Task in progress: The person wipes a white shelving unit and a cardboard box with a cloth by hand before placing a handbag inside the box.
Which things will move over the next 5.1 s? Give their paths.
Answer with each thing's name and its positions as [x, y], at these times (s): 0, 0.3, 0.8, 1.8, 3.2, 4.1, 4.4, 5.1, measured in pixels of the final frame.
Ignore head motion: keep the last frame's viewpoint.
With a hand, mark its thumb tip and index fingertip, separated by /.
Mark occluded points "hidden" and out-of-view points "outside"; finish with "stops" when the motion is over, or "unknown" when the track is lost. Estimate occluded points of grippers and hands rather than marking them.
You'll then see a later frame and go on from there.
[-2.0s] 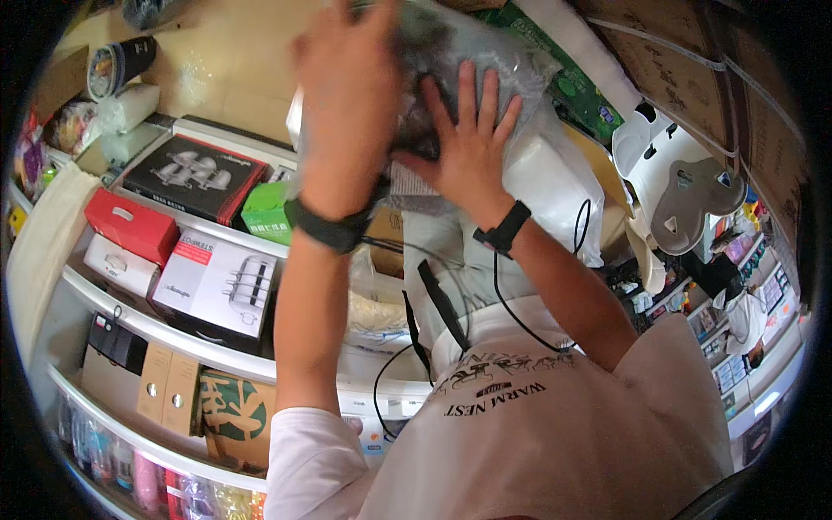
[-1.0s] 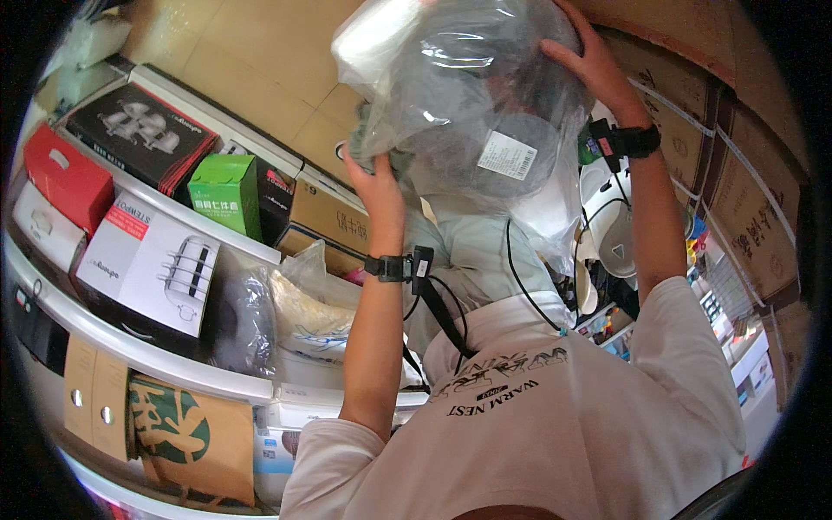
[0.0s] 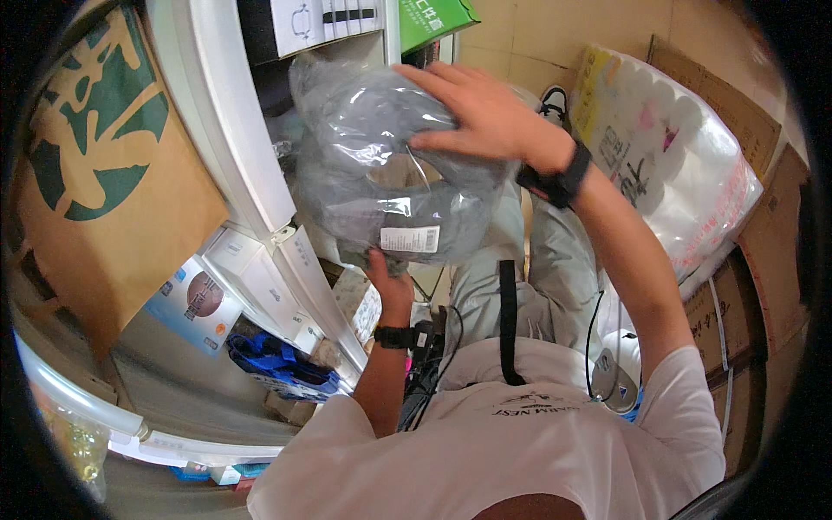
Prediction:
gray neck pillow in clear plastic: [397, 162] [364, 172] [329, 155] [360, 132] stops
gray-green cloth: [370, 257] [369, 263] [337, 214] [382, 217] [424, 318] [486, 319] [457, 321] [442, 324]
left hand: [362, 252]/[366, 233] [389, 247]/[378, 229] [344, 184]/[339, 180] [401, 207]/[395, 200] [419, 320]/[424, 303] [489, 318]/[480, 311] [459, 320]/[451, 310] [448, 327]/[444, 313]
right hand: [422, 137]/[406, 69] [316, 118]/[296, 89] [346, 184]/[335, 115] [421, 191]/[423, 172] [563, 270]/[565, 256] [487, 259]/[498, 255] [521, 267]/[525, 251] [612, 361]/[619, 346]

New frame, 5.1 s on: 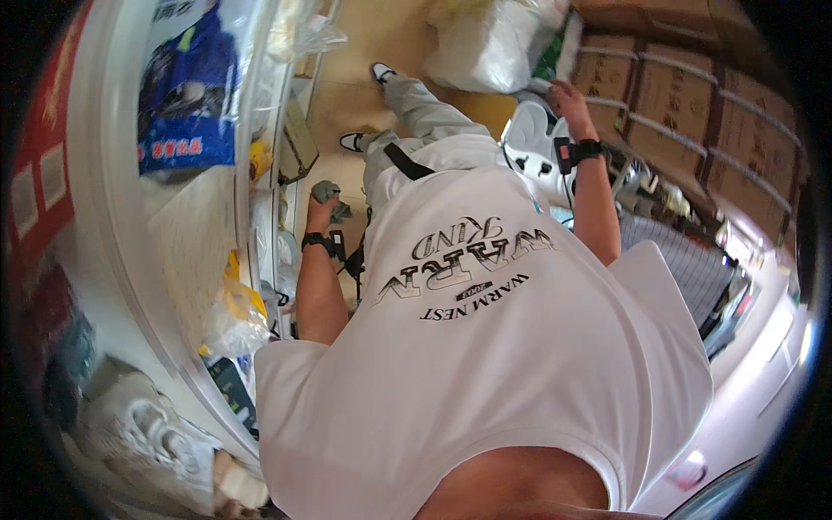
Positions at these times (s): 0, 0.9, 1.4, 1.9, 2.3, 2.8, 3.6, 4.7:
gray-green cloth: [329, 198] [333, 200] [371, 180] [388, 169] [407, 153] [373, 159] [301, 173] [308, 146]
beige Yutong case with handle: [296, 140] [296, 140] [296, 140] [296, 140] [296, 140] [296, 140] [295, 140] [315, 138]
left hand: [339, 191]/[329, 186] [338, 187]/[326, 184] [377, 172]/[357, 178] [392, 161]/[381, 171] [405, 146]/[400, 156] [377, 154]/[368, 163] [307, 165]/[293, 181] [318, 142]/[297, 152]
right hand: [552, 85]/[548, 80] [518, 23]/[509, 17] outside [341, 91]/[336, 93] [314, 139]/[300, 145] [302, 143]/[293, 146] [304, 142]/[276, 153] [311, 116]/[283, 139]

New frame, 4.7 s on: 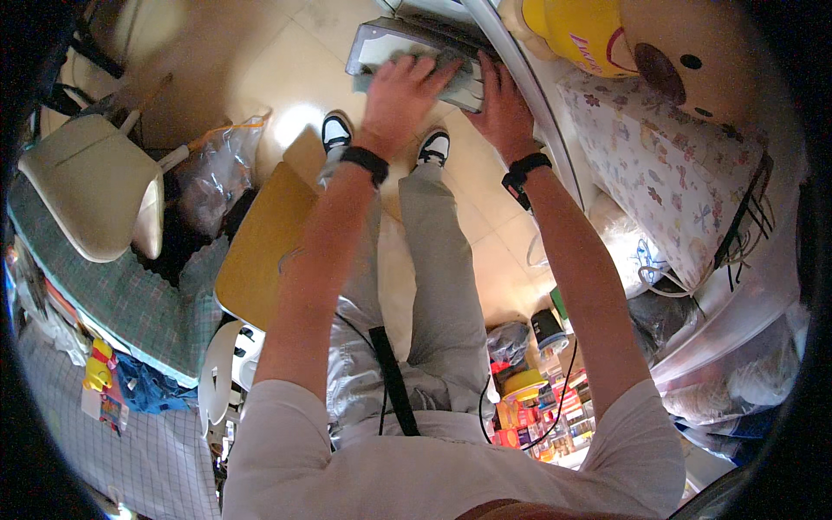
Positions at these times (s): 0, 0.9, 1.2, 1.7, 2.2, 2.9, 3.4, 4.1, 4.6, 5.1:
gray-green cloth: [435, 71] [347, 145] [322, 176] [307, 162] [304, 170] [310, 173] [313, 176] [312, 156] [311, 162] [302, 168]
beige Yutong case with handle: [413, 62] [421, 66] [369, 89] [364, 67] [371, 58] [361, 62] [387, 67] [363, 80] [349, 67] [331, 72]
left hand: [424, 87]/[448, 53] [349, 161]/[345, 122] [326, 187]/[315, 161] [311, 170]/[302, 152] [307, 175]/[298, 161] [313, 178]/[304, 164] [316, 181]/[309, 169] [313, 160]/[306, 147] [311, 166]/[306, 152] [303, 173]/[295, 160]
right hand: [465, 104]/[482, 50] [463, 103]/[482, 55] [405, 122]/[428, 70] [361, 71]/[397, 31] [357, 65]/[396, 41] [347, 78]/[386, 35] [386, 51]/[410, 29] [355, 73]/[391, 50] [325, 79]/[369, 60] [319, 80]/[337, 71]

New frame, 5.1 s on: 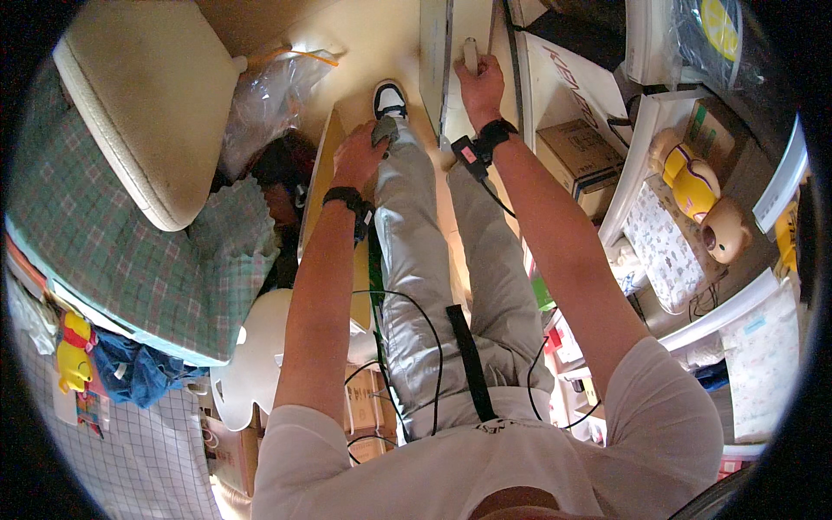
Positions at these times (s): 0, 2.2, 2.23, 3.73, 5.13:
gray-green cloth: [383, 131] [438, 135] [439, 135] [458, 151] [414, 137]
beige Yutong case with handle: [459, 55] [330, 51] stops
white paper bag with black handles: [572, 81] [557, 102] [559, 102] [568, 89] [557, 72]
left hand: [386, 138]/[375, 119] [442, 135]/[425, 110] [444, 136]/[426, 111] [463, 147]/[446, 127] [414, 145]/[401, 107]
right hand: [458, 61]/[473, 60] [575, 104]/[592, 110] [577, 104]/[592, 111] [595, 120]/[593, 120] [566, 110]/[578, 105]

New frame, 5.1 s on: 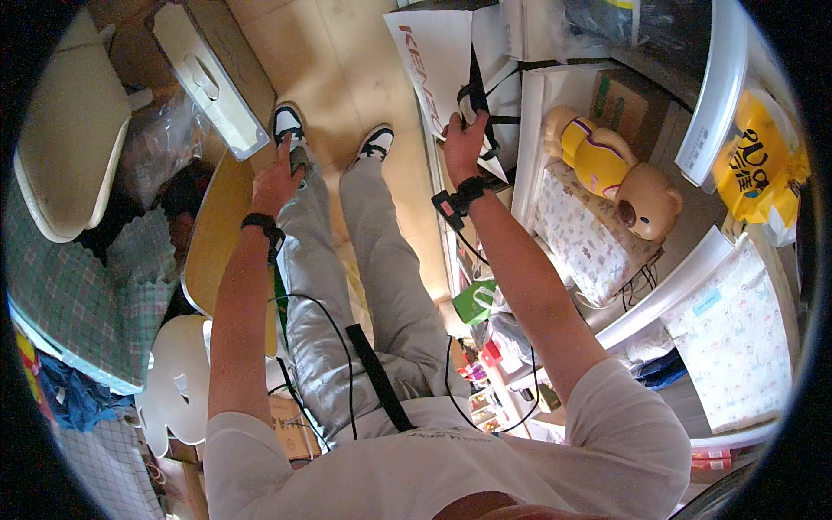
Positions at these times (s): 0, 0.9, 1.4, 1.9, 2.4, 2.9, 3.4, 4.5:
gray-green cloth: [298, 161] [289, 180] [264, 195] [277, 203] [292, 212] [311, 222] [392, 257] [448, 281]
white paper bag with black handles: [449, 78] [329, 97] [318, 61] [294, 85] [281, 74] stops
left hand: [298, 169]/[284, 132] [302, 179]/[288, 155] [283, 194]/[269, 178] [296, 192]/[285, 174] [259, 184]/[250, 168] [295, 173]/[282, 157] [378, 203]/[369, 180] [441, 255]/[431, 245]
right hand: [449, 112]/[464, 105] [361, 125]/[378, 137] [272, 80]/[290, 88] [223, 56]/[249, 46] [192, 165]/[197, 131] [331, 198]/[335, 178] [414, 251]/[415, 245] [451, 259]/[433, 254]

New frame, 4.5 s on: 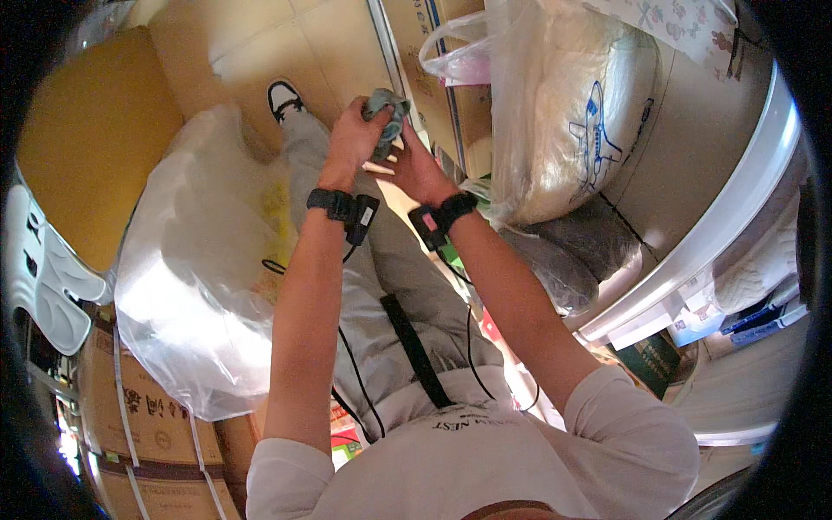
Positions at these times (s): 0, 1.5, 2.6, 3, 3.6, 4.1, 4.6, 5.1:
gray-green cloth: [386, 114] [630, 115] stops
brown cardboard carton: [445, 91] [445, 91] [445, 91] [445, 91] [447, 111] [460, 114] [445, 118] [462, 111]
right hand: [408, 117]/[382, 122] [559, 113]/[609, 136] [455, 175]/[462, 164] [465, 170]/[470, 166] [465, 181]/[472, 171] [469, 194]/[476, 189] [446, 194]/[452, 186] [467, 192]/[471, 195]

